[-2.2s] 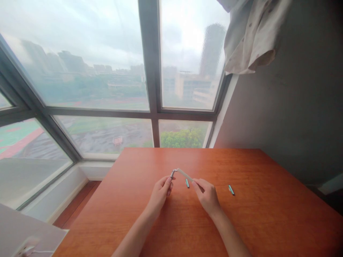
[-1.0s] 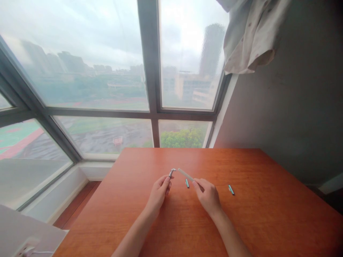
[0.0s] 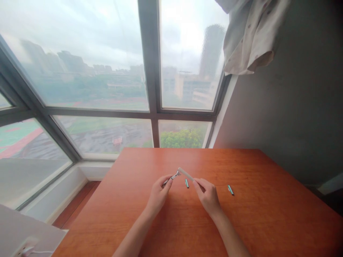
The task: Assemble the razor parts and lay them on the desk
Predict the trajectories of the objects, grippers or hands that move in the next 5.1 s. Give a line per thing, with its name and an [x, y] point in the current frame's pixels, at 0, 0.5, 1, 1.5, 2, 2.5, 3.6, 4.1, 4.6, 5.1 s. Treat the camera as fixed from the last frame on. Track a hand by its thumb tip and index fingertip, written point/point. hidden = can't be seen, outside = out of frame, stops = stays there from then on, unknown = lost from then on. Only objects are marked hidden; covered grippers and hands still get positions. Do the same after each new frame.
left hand: [173, 181]/[175, 177] [173, 179]/[175, 179] [170, 177]/[174, 182] [171, 177]/[175, 180] [174, 179]/[175, 182] [174, 180]/[176, 183] stops

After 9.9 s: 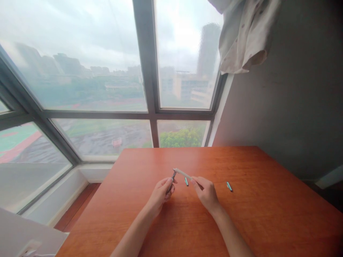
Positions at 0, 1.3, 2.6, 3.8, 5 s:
left hand: [174, 179]/[176, 183] [173, 179]/[176, 181] [174, 179]/[175, 178] [174, 178]/[176, 180] [173, 179]/[173, 177]

